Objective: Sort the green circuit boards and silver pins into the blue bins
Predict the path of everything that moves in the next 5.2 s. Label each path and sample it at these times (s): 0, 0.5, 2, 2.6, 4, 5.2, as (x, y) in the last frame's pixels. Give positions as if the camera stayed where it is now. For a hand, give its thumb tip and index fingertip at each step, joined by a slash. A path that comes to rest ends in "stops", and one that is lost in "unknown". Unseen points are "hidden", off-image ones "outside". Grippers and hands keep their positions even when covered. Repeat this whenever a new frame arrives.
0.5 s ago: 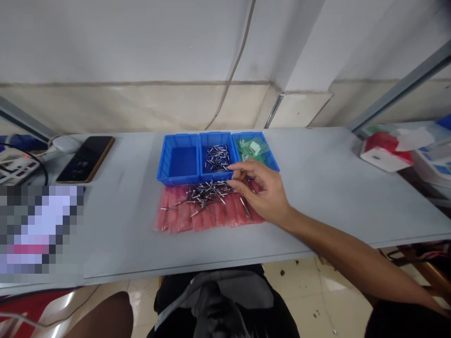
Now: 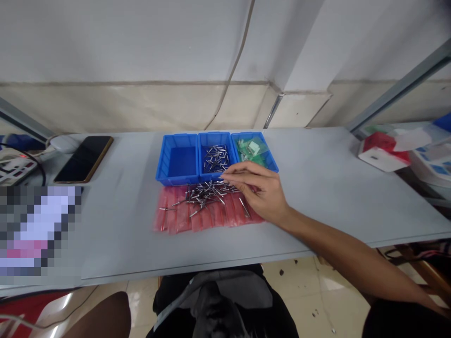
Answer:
small silver pin: (223, 178) (232, 182) (220, 174) hidden hidden hidden
right hand: (233, 181)/(222, 178) (231, 180)/(236, 183) (234, 179)/(232, 171) (226, 192)/(214, 183) (234, 183)/(232, 178) (221, 203)/(214, 203)

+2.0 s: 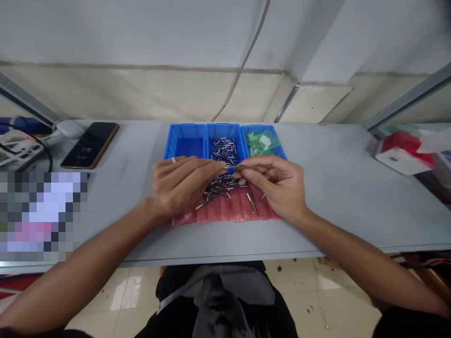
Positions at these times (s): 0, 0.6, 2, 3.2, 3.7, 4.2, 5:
small silver pin: hidden hidden hidden hidden hidden (215, 186) (234, 176)
left hand: (216, 171)/(226, 169) (203, 155)/(199, 160) (224, 182)/(224, 177) unknown
right hand: (246, 173)/(244, 165) (235, 186)/(223, 177) (245, 177)/(244, 172) (228, 197)/(221, 197) (230, 196)/(221, 196) (232, 194)/(215, 187) (243, 178)/(244, 175)

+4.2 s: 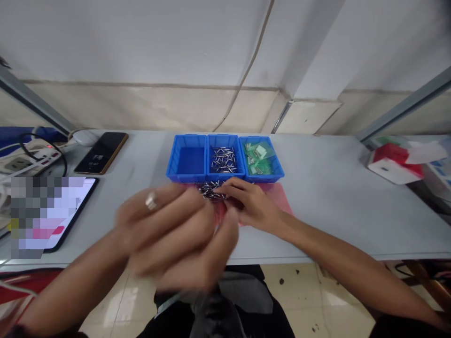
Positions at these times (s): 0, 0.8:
small silver pin: (214, 192) (231, 183)
left hand: (220, 208)/(221, 218) (221, 187)/(224, 182)
right hand: (230, 200)/(214, 193) (239, 184)/(240, 181)

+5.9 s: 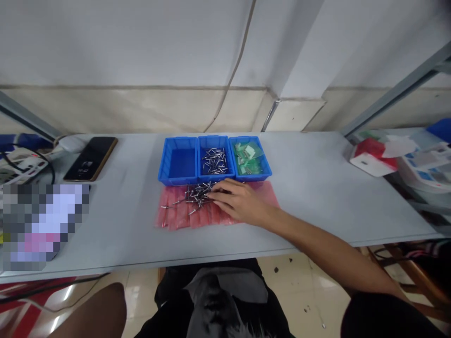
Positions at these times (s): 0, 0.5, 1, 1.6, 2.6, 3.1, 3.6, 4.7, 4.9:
right hand: (217, 202)/(208, 197) (218, 201)/(209, 200) (224, 193)/(210, 191) (228, 183)/(220, 177) (218, 201)/(208, 201) (225, 187)/(223, 186) (223, 189)/(223, 186) (219, 202)/(210, 200) (220, 199)/(211, 198)

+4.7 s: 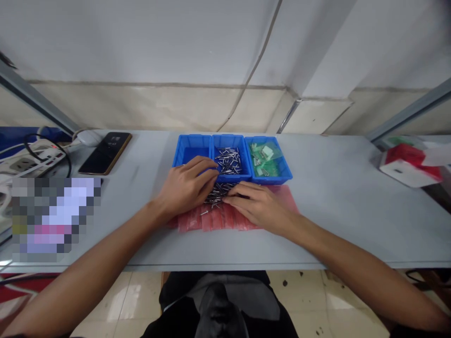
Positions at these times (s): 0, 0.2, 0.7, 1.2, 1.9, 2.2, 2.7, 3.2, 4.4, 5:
small silver pin: hidden (223, 198) (233, 190) hidden hidden hidden hidden hidden hidden hidden
small silver pin: hidden hidden hidden hidden hidden hidden (229, 192) (238, 188) hidden hidden
left hand: (215, 179)/(219, 175) (216, 181)/(220, 176) (227, 197)/(229, 190) (216, 178)/(223, 167) (219, 186)/(225, 182) (217, 190)/(222, 187) (216, 189)/(220, 186) (220, 193)/(224, 187) (215, 182)/(218, 180) (221, 190)/(223, 186)
right hand: (233, 204)/(222, 201) (235, 201)/(225, 199) (242, 192)/(240, 188) (256, 172)/(247, 159) (242, 189)/(233, 186) (235, 200)/(226, 193) (240, 196)/(228, 196) (243, 189)/(243, 189) (238, 200)/(228, 198) (249, 183)/(240, 179)

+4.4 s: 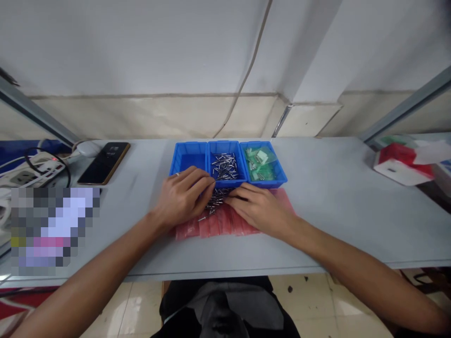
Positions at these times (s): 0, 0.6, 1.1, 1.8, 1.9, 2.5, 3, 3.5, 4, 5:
small silver pin: hidden (234, 185) (233, 191) (233, 193) (233, 193) (232, 195) (228, 195) hidden hidden hidden
left hand: (210, 188)/(213, 186) (217, 196)/(219, 192) (218, 204)/(231, 192) (215, 202)/(231, 192) (215, 202)/(231, 192) (222, 207)/(230, 194) (217, 199)/(220, 195) (214, 193)/(220, 188) (212, 193)/(219, 187) (219, 199)/(221, 195)
right hand: (235, 205)/(225, 204) (243, 188)/(234, 185) (238, 196)/(234, 182) (242, 192)/(226, 178) (241, 194)/(226, 180) (236, 198)/(237, 195) (239, 198)/(237, 193) (240, 206)/(234, 198) (243, 194)/(228, 187) (241, 195)/(236, 191)

